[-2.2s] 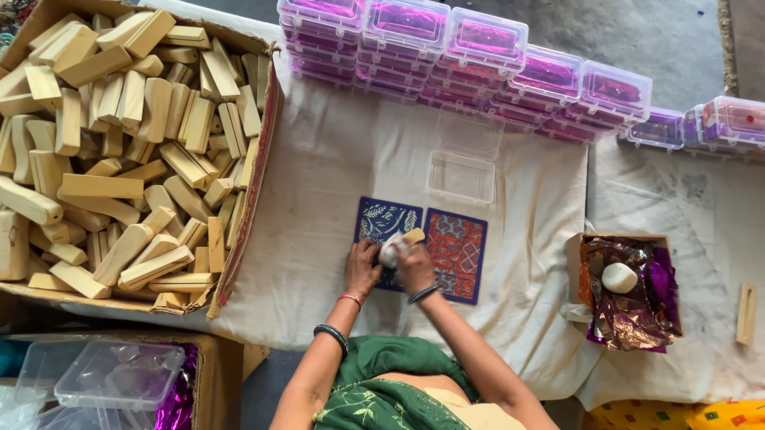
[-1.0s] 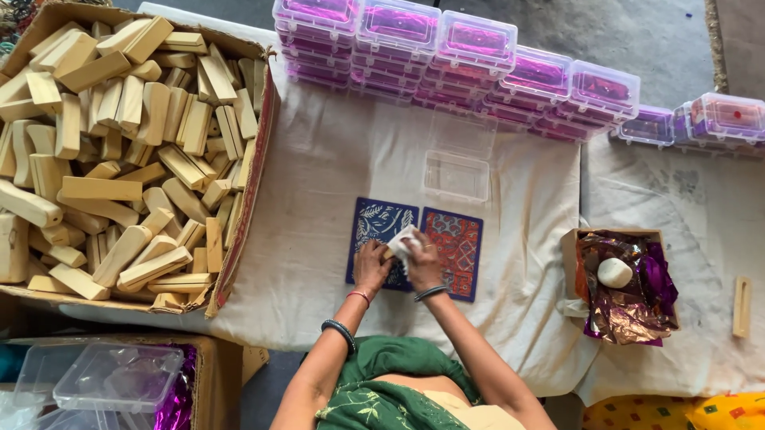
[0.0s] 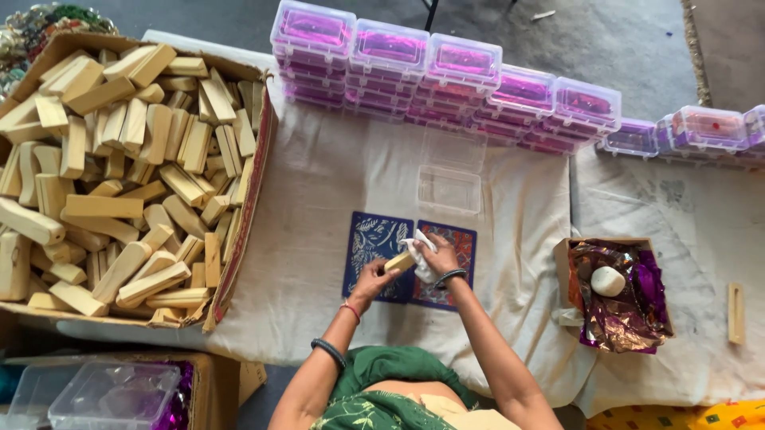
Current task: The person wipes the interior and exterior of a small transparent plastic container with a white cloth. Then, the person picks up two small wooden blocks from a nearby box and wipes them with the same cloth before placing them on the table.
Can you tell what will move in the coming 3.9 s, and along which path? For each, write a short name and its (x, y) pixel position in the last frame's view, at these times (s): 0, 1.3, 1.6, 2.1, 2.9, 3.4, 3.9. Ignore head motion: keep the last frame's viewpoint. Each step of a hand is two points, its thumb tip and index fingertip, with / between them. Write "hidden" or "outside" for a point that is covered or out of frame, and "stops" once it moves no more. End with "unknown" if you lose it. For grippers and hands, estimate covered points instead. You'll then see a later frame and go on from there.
white cloth: (421, 253) (438, 254) (452, 239) (432, 270) (394, 256) (434, 253) (404, 263)
small wooden block: (400, 260) (413, 251) (432, 257) (407, 233) (408, 248) (410, 256) (416, 255)
left hand: (398, 271)/(398, 267) (398, 233)/(392, 224) (429, 260)/(436, 248) (396, 250)/(395, 225) (388, 268)/(387, 258) (405, 276)/(398, 252) (395, 280)/(396, 262)
right hand: (419, 240)/(424, 235) (434, 252)/(436, 240) (447, 235)/(450, 231) (434, 270)/(441, 262) (397, 273)/(388, 253) (439, 261)/(436, 241) (408, 275)/(402, 256)

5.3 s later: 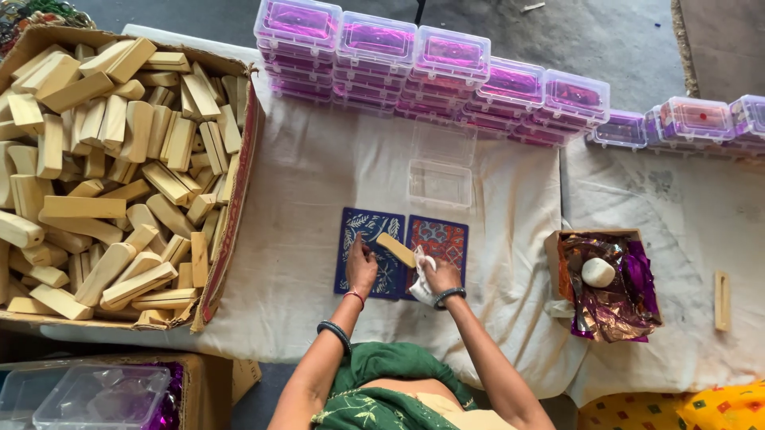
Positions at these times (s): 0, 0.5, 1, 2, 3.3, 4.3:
white cloth: (423, 277) (404, 258) (401, 247) (398, 277) (478, 255) (467, 277)
small wooden block: (397, 250) (394, 244) (397, 256) (389, 251) (463, 242) (456, 234)
left hand: (373, 252)/(360, 232) (391, 252)/(393, 247) (397, 255)/(406, 251) (383, 245)/(392, 246) (364, 270)/(370, 263) (137, 289)/(125, 280)
right hand: (422, 260)/(430, 263) (399, 269)/(414, 251) (400, 255)/(405, 237) (394, 281)/(401, 278) (466, 256)/(485, 259) (466, 288)/(474, 273)

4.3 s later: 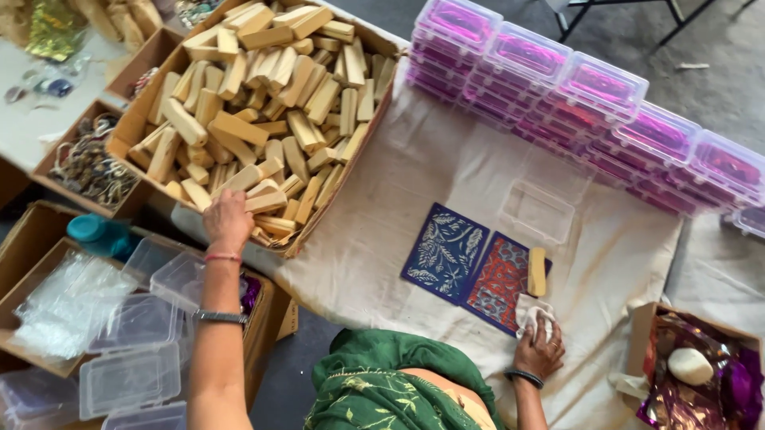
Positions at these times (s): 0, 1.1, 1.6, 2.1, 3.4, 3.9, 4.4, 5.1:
white cloth: (533, 315) (514, 302) (468, 242) (468, 230) (473, 230) (465, 286) (491, 258) (475, 238)
small grooved wooden block: (257, 203) (459, 244) (458, 253) (459, 250) (460, 249) (467, 257) (465, 249) (456, 248)
left hand: (249, 211)/(243, 200) (452, 270)/(443, 242) (457, 272)/(453, 257) (456, 268)/(451, 253) (454, 262)/(447, 258) (453, 269)/(452, 256) (445, 255)/(448, 246) (446, 264)/(443, 228)
right hand: (529, 326)/(542, 314) (523, 314)/(525, 299) (467, 261)/(464, 243) (473, 246)/(469, 230) (478, 241)/(474, 227) (473, 287)/(470, 276) (503, 263)/(503, 253) (476, 253)/(471, 235)

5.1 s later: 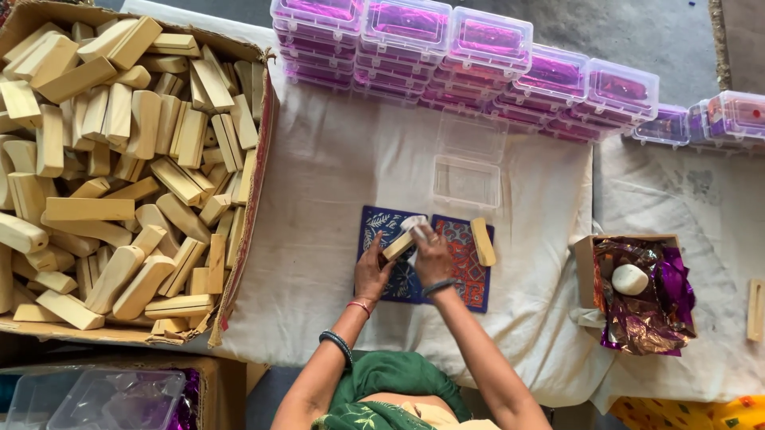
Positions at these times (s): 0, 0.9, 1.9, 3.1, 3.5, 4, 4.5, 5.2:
white cloth: (415, 231) (420, 250) (441, 249) (426, 262) (430, 236) (393, 251) (440, 243) (408, 230)
small grooved wooden block: (399, 245) (406, 243) (415, 244) (409, 241) (398, 245) stops
left hand: (394, 263)/(380, 230) (393, 250)/(396, 257) (410, 257)/(414, 264) (409, 253)/(401, 242) (392, 267)/(384, 239) (378, 261)/(381, 250) (390, 249)/(393, 246) (384, 251)/(392, 258)
right hand: (420, 245)/(410, 229) (431, 238)/(431, 227) (451, 244)/(448, 243) (430, 265)/(435, 258) (435, 245)/(446, 221) (395, 267)/(387, 252) (447, 241)/(449, 228) (404, 244)/(400, 229)

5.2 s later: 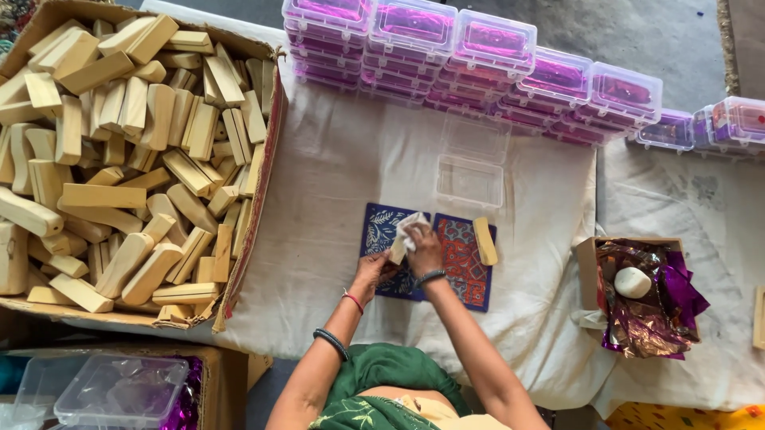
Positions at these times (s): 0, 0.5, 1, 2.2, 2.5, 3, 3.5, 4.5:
white cloth: (412, 228) (403, 248) (401, 247) (408, 226) (399, 248) (403, 236) (406, 225) (394, 250)
right hand: (408, 242)/(404, 227) (403, 268)/(393, 250) (396, 263)/(392, 246) (404, 239)/(401, 221) (397, 261)/(391, 244) (399, 251)/(394, 234) (400, 237)/(397, 222) (388, 261)/(390, 242)

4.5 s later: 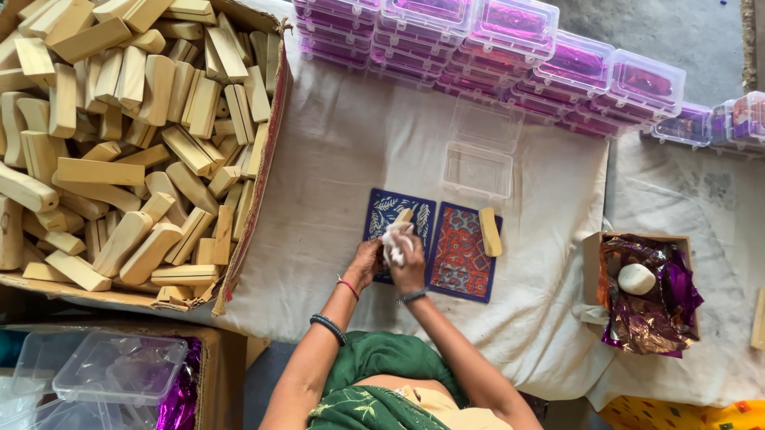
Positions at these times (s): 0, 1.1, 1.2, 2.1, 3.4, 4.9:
white cloth: (397, 241) (410, 257) (423, 240) (430, 239) (421, 242) (423, 260)
small grooved wooden block: (400, 225) (415, 239) (410, 245) (412, 236) (399, 246) (418, 235)
left hand: (382, 235)/(390, 240) (394, 263)/(398, 251) (398, 261)/(402, 247) (406, 243)/(409, 229) (399, 256)/(391, 230) (416, 254)/(411, 231)
right hand: (390, 252)/(393, 233) (404, 269)/(401, 255) (414, 252)/(413, 236) (430, 238)/(434, 230) (416, 243)/(418, 233) (423, 250)/(425, 248)

